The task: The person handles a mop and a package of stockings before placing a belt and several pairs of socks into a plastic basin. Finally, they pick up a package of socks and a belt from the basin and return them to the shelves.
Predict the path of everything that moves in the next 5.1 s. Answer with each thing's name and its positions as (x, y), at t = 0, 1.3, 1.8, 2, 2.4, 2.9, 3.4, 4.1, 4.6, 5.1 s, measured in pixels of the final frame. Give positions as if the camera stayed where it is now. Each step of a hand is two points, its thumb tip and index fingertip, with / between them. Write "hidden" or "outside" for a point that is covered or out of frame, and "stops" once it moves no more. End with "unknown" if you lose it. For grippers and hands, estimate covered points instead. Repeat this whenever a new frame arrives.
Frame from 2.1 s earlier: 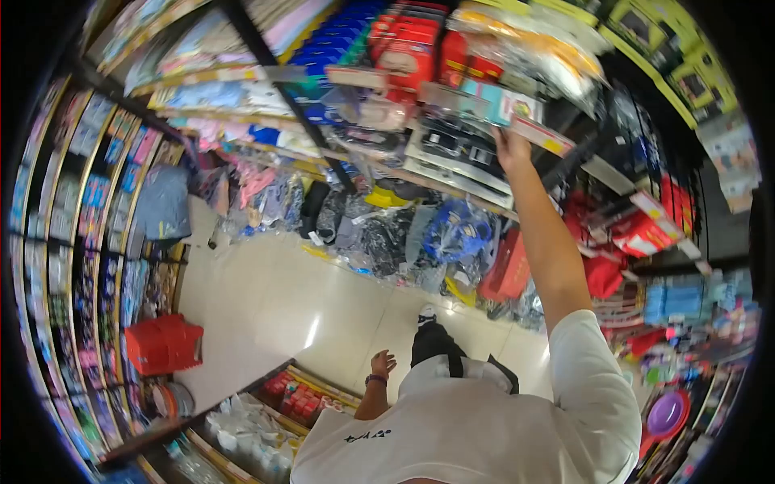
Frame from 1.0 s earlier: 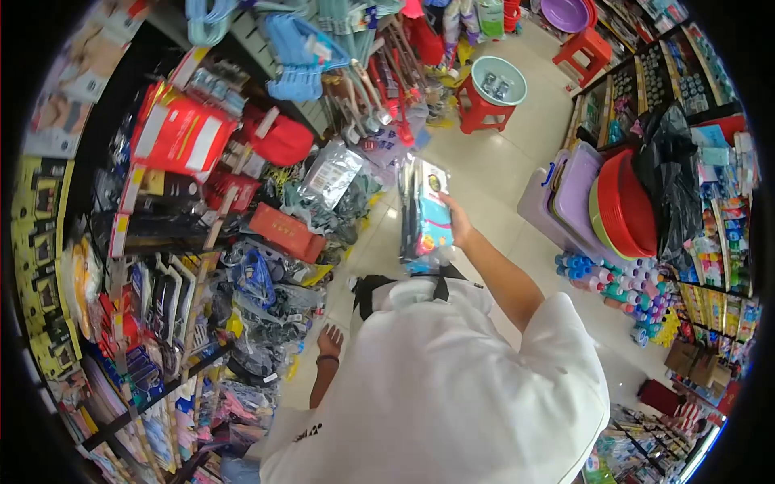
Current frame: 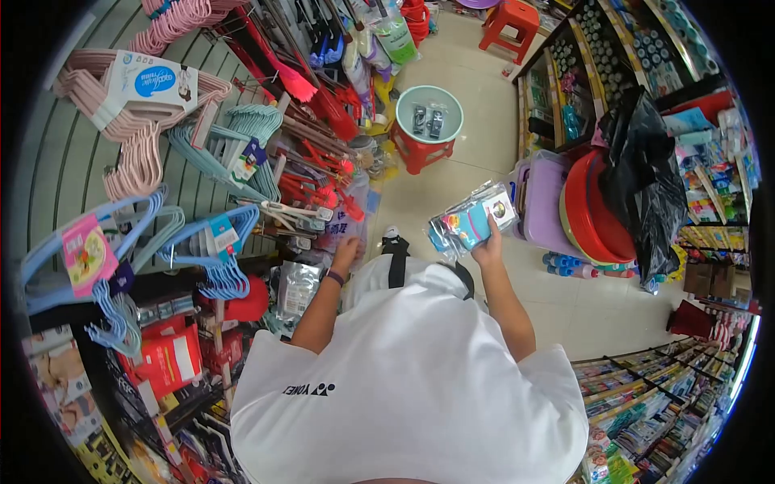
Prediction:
bundle of sock packs with teal and white label: (473, 221) (433, 109) (437, 116) stops
dark gray socks in clear bag: (420, 119) (420, 119) (416, 121) (416, 121) (417, 96) (430, 107) (421, 217) (368, 365) (268, 371) (242, 421)
left hand: (357, 239)/(362, 241) outside outside (410, 1)/(404, 0) outside outside unknown
right hand: (491, 216)/(479, 211) (440, 102)/(446, 94) (414, 118)/(423, 123) (413, 117)/(419, 123) (421, 94)/(421, 99) (442, 108)/(436, 100) (436, 203)/(417, 196) (385, 342)/(350, 340) (295, 365)/(244, 353) (243, 412)/(226, 402)

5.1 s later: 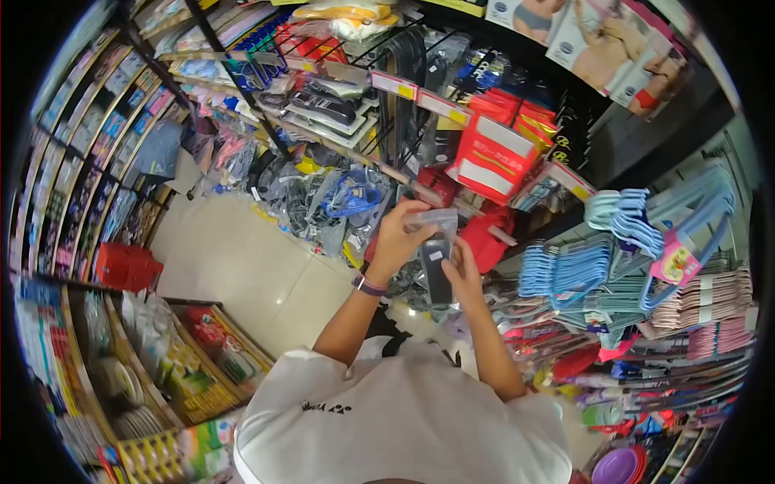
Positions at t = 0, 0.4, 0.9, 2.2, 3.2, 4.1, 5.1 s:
dark gray socks in clear bag: (436, 260) (392, 144) (402, 116) (397, 115) (423, 85) hidden hidden
left hand: (437, 225)/(428, 204) (388, 128)/(388, 112) (398, 97)/(396, 89) (402, 84)/(401, 81) (410, 72)/(401, 63) (429, 282)/(433, 281) (461, 406)/(460, 404)
right hand: (442, 262)/(452, 237) (391, 143)/(405, 132) (403, 115)/(413, 109) (402, 103)/(410, 104) (432, 295)/(441, 294) (413, 419)/(413, 417) (392, 468)/(392, 463)

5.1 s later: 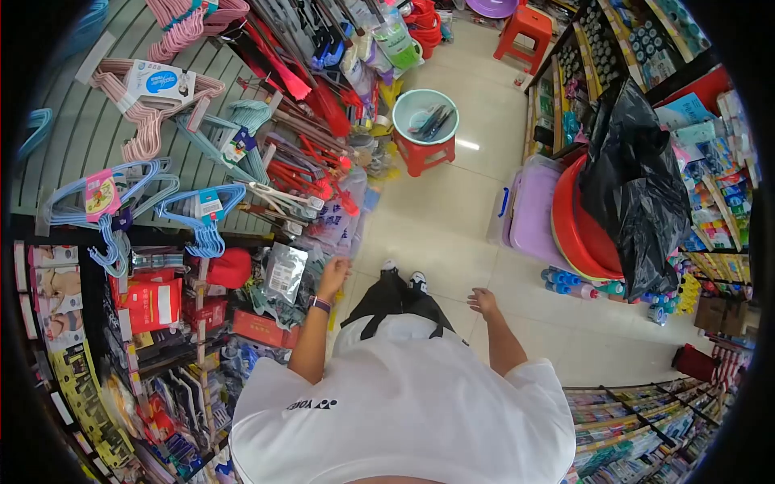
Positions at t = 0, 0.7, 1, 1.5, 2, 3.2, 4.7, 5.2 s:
bundle of sock packs with teal and white label: (432, 122) (432, 122) (432, 122) (432, 122) (418, 113) stops
navy socks in clear bag: hidden hidden hidden hidden (432, 124) (424, 58) (364, 142) (344, 311)
bagged sports socks with blue label: hidden hidden hidden (438, 132) (424, 120) stops
left hand: (346, 263)/(348, 262) (342, 180)/(344, 179) (368, 169)/(370, 168) (410, 119)/(410, 121) (398, 134)/(399, 134) (418, 57)/(414, 60) (334, 138)/(329, 148) (320, 335)/(310, 315)
right hand: (476, 291)/(473, 290) (455, 195)/(453, 197) (454, 149)/(453, 152) (441, 141)/(440, 140) (425, 127)/(437, 124) (442, 65)/(434, 72) (400, 146)/(386, 144) (386, 285)/(369, 285)

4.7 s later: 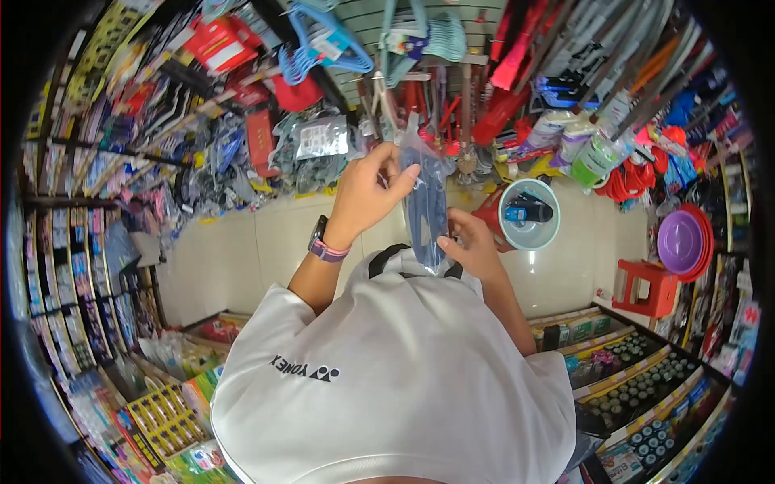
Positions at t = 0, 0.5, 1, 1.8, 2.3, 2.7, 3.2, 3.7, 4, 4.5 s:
navy socks in clear bag: (425, 202) (268, 247) (218, 293) (159, 264) (146, 219) (149, 158) (155, 89) stops
left hand: (412, 172)/(402, 168) (234, 239)/(250, 217) (204, 281)/(218, 269) (149, 260)/(156, 253) (140, 210)/(149, 207) (144, 194)/(149, 192) (147, 184)/(152, 181) (151, 170)/(155, 168) (148, 159)/(152, 156) (146, 155)/(151, 152)
right hand: (439, 241)/(437, 223) (298, 278)/(294, 261) (199, 276)/(196, 260) (137, 247)/(140, 246) (136, 198)/(139, 200) (153, 138)/(155, 137) (163, 73)/(166, 68) (157, 73)/(160, 67) (159, 70)/(164, 62) (162, 67)/(165, 60)

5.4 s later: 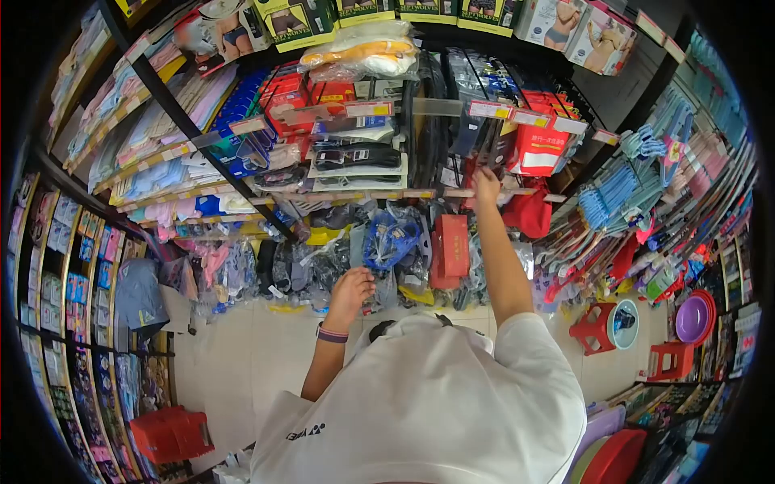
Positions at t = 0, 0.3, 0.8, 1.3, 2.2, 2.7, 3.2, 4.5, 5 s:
left hand: (355, 273)/(364, 272) (346, 299)/(355, 300) (375, 323)/(380, 325) (446, 337)/(448, 339) (566, 377)/(563, 380) (603, 348)/(601, 353) (618, 308)/(617, 312) unknown
right hand: (475, 170)/(480, 166) (496, 285)/(496, 282) (501, 411)/(501, 408) (503, 435)/(501, 433) (506, 463)/(502, 461) (566, 435)/(564, 432) (607, 384)/(602, 383) (634, 314)/(632, 312) (633, 318)/(632, 315)

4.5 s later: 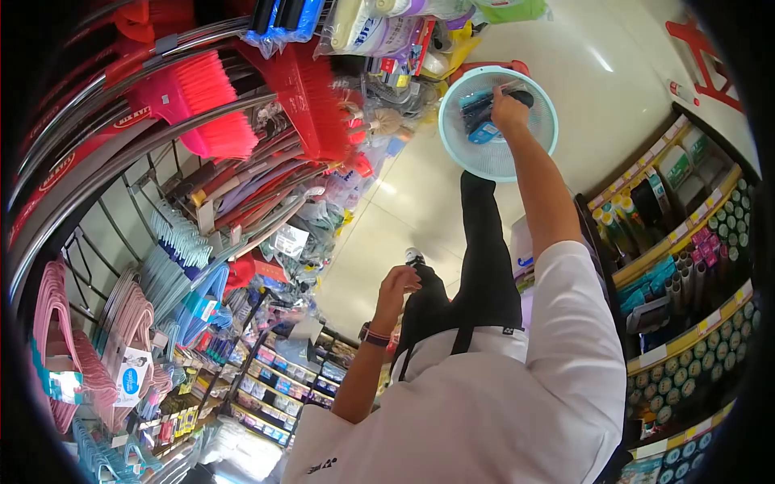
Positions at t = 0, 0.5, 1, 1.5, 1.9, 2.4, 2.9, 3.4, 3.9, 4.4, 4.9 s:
bagged sports socks with blue label: (499, 116) (499, 120) (514, 138) (488, 225) (408, 290) (364, 346) (324, 390) (323, 405) (327, 405) (326, 411) (326, 403)
right hand: (499, 103)/(497, 91) (505, 111)/(503, 96) (525, 145)/(523, 132) (516, 276)/(515, 245) (460, 343)/(460, 322) (394, 341)/(394, 335) (325, 375)/(322, 366) (315, 393)/(314, 388) (321, 400)/(318, 389) (320, 409)/(317, 397) (317, 395)/(316, 381)

